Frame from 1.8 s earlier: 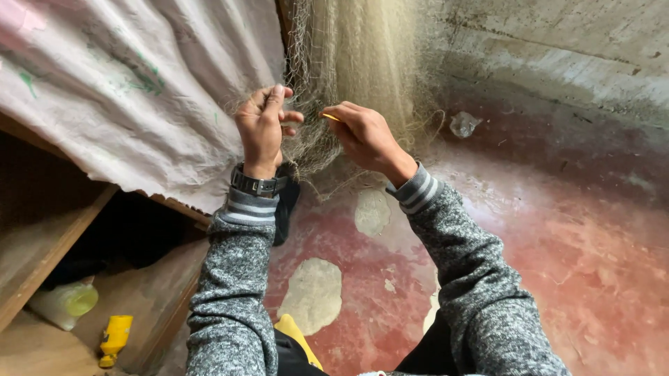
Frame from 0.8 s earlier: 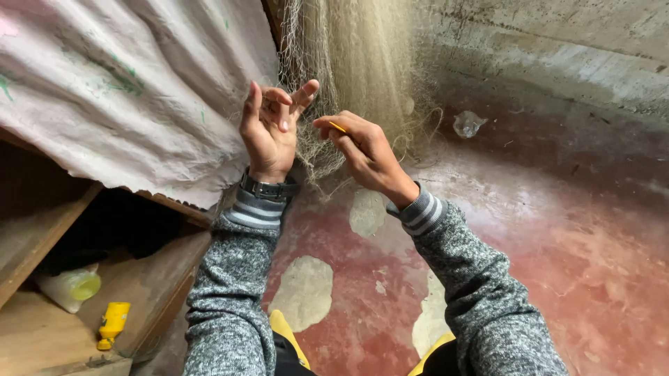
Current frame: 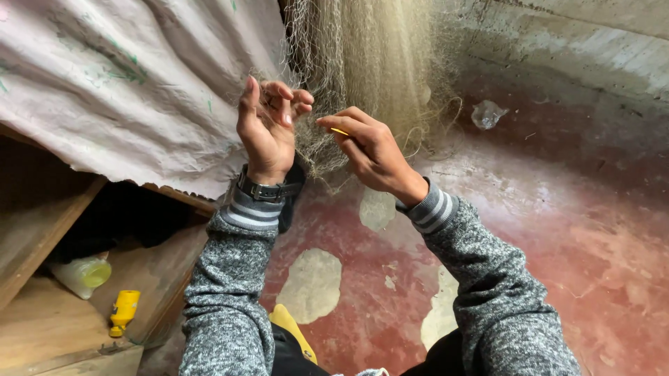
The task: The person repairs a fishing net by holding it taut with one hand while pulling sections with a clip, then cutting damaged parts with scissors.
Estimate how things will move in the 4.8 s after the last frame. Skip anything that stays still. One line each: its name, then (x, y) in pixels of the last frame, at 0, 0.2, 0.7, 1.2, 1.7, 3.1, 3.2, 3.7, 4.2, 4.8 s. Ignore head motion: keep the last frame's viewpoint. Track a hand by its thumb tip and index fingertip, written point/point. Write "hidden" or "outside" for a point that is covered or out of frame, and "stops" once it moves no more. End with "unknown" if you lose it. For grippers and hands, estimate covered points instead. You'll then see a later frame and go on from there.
yellow netting needle: (341, 132) (336, 129) (332, 129) (330, 135) (322, 144) (320, 143) (321, 142) (318, 143) (315, 148) (354, 95)
left hand: (247, 80)/(288, 93) (243, 80)/(283, 92) (233, 81)/(280, 94) (233, 83)/(287, 97) (243, 87)/(293, 99) (230, 82)/(282, 94) (225, 82)/(279, 92) (224, 81)/(277, 91) (213, 81)/(284, 103) (277, 87)/(289, 98)
right hand: (339, 133)/(318, 125) (332, 128)/(312, 121) (328, 131)/(309, 124) (326, 133)/(305, 128) (319, 144)/(301, 134) (318, 143)/(299, 131) (318, 142)/(302, 130) (320, 144)/(300, 134) (318, 150)/(297, 139) (358, 104)/(340, 111)

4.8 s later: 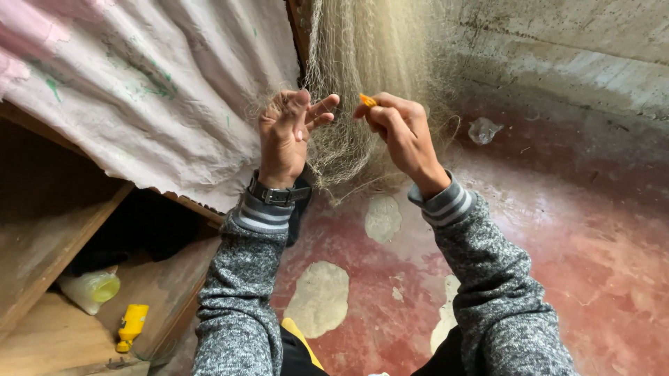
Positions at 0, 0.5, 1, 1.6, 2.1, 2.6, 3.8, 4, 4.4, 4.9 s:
pale mesh fishing net: (364, 81) (366, 66) (360, 57) (363, 57) (348, 72) (365, 84) (362, 75) (363, 64) (355, 76) (360, 78)
yellow netting needle: (369, 101) (362, 96) (333, 90) (344, 95) (386, 74) (232, 269) (342, 111) (337, 102) (337, 102) (332, 108)
left hand: (301, 95)/(311, 105) (315, 97)/(315, 102) (309, 103)/(310, 104) (307, 101)/(315, 107) (302, 101)/(302, 103) (310, 100)/(306, 100) (318, 104)/(308, 106) (316, 101)/(314, 107) (287, 98)/(289, 111) (276, 90)/(285, 106)
right hand: (373, 108)/(356, 116) (352, 94)/(344, 86) (340, 88)/(339, 78) (332, 93)/(331, 88) (391, 81)/(387, 69) (245, 268)/(237, 257) (352, 121)/(348, 93) (346, 111)/(342, 72) (340, 105)/(331, 106) (334, 110)/(329, 115)

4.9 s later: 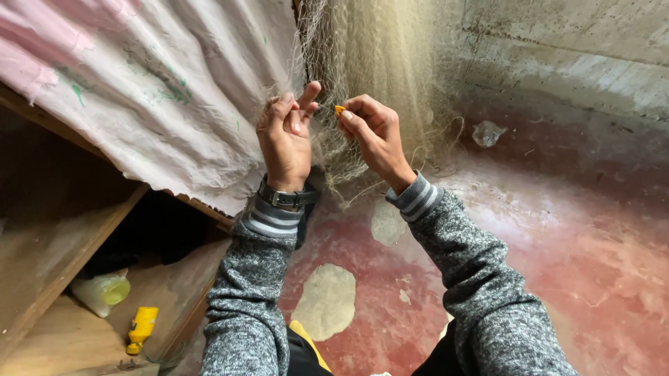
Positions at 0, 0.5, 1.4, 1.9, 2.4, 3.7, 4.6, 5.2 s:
yellow netting needle: (341, 111) (360, 161) (342, 201) (371, 148) (351, 119) (338, 227) (343, 238) (342, 247)
left hand: (288, 94)/(297, 109) (291, 98)/(287, 112) (306, 100)/(300, 115) (303, 98)/(299, 114) (296, 94)/(295, 109) (295, 90)/(299, 105) (296, 94)/(300, 109) (299, 94)/(303, 109)
right hand: (344, 112)/(339, 117) (369, 165)/(348, 168) (346, 201)/(336, 202) (353, 153)/(345, 129) (333, 124)/(330, 127) (340, 222)/(337, 209) (348, 232)/(334, 221) (352, 240)/(332, 231)

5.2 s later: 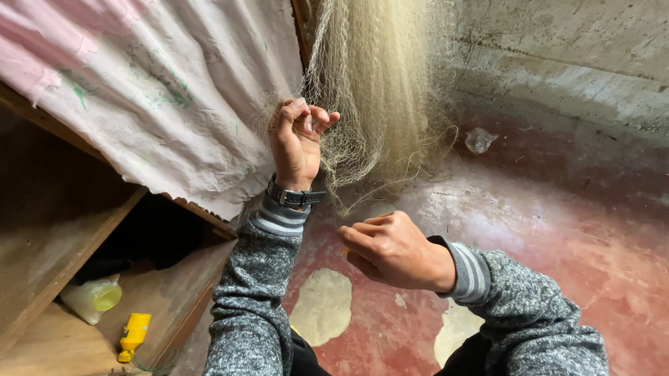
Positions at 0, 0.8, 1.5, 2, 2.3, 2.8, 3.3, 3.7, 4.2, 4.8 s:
pale mesh fishing net: (370, 86) (371, 86) (373, 86) (373, 87) (349, 103) (353, 88) (356, 67) (356, 65) (361, 66) (353, 52)
yellow netting needle: (345, 252) (351, 256) (402, 221) (454, 155) (395, 66) (395, 54) (338, 104) (339, 103) (321, 101) (332, 96)
left hand: (302, 100)/(306, 115) (301, 101)/(307, 114) (301, 100)/(306, 113) (307, 99)/(310, 112) (317, 102)/(323, 91) (298, 99)/(300, 94) (297, 100)/(299, 100) (296, 103)/(298, 103) (297, 106)/(302, 103) (302, 101)/(306, 100)
right hand: (355, 244)/(335, 235) (358, 250)/(357, 252) (390, 217)/(374, 215) (424, 153)/(405, 145) (358, 73)/(338, 66) (394, 51)/(375, 53) (321, 105)/(317, 100) (325, 102)/(320, 97) (316, 103)/(311, 92) (340, 96)/(340, 90)

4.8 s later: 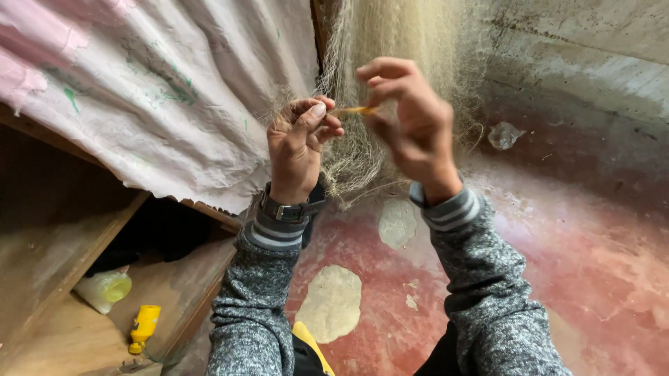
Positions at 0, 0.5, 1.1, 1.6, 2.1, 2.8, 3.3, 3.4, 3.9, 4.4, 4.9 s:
pale mesh fishing net: (382, 52) (393, 85) (394, 80) (401, 82) (399, 87) (391, 78) (386, 74) (388, 71) (374, 65) (377, 79) (392, 91)
yellow netting needle: (358, 111) (404, 131) (442, 195) (345, 243) (344, 256) (419, 202) (403, 215) (415, 203) (432, 277) (457, 311) (457, 311)
left hand: (320, 108)/(324, 107) (301, 108)/(311, 100) (304, 105)/(308, 97) (336, 88)/(327, 78) (349, 92)/(343, 75) (308, 79)/(307, 73) (291, 85)/(286, 77) (292, 87)/(290, 78) (271, 96)/(287, 84) (281, 96)/(299, 87) (305, 92)/(323, 86)
right hand: (366, 112)/(367, 104) (390, 147)/(386, 152) (421, 205)/(394, 203) (341, 246)/(344, 245) (344, 252)/(330, 241) (413, 203)/(402, 204) (410, 224)/(393, 217) (414, 212)/(401, 207) (422, 340)/(424, 337) (502, 235)/(513, 212) (493, 280)/(502, 268)

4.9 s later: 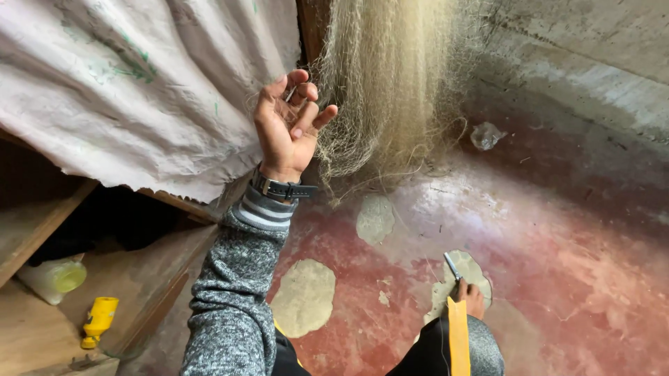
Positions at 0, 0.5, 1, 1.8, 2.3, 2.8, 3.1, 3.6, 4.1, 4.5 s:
pale mesh fishing net: (382, 86) (378, 90) (377, 90) (375, 87) (380, 81) (381, 81) (375, 84) (382, 96) (379, 60) (347, 56)
black-handled scissors: (457, 276) (464, 269) (368, 145) (352, 123) (355, 122) (356, 123) (434, 175) (434, 279) hidden hidden
left hand: (285, 80)/(305, 75) (280, 85)/(301, 81) (284, 84)/(303, 80) (289, 86)/(308, 84) (298, 84)/(315, 82) (295, 86)/(313, 83) (294, 87)/(300, 78) (278, 92)/(300, 80) (281, 90)/(303, 56) (268, 93)/(273, 61)
right hand: (467, 279)/(476, 268) (467, 286)/(474, 276) (374, 171)/(385, 143) (366, 140)/(369, 128) (366, 148)/(372, 120) (366, 146)/(370, 123) (434, 197)/(438, 168) (425, 255)/(429, 241) (341, 106)/(340, 104) (354, 94)/(354, 94)

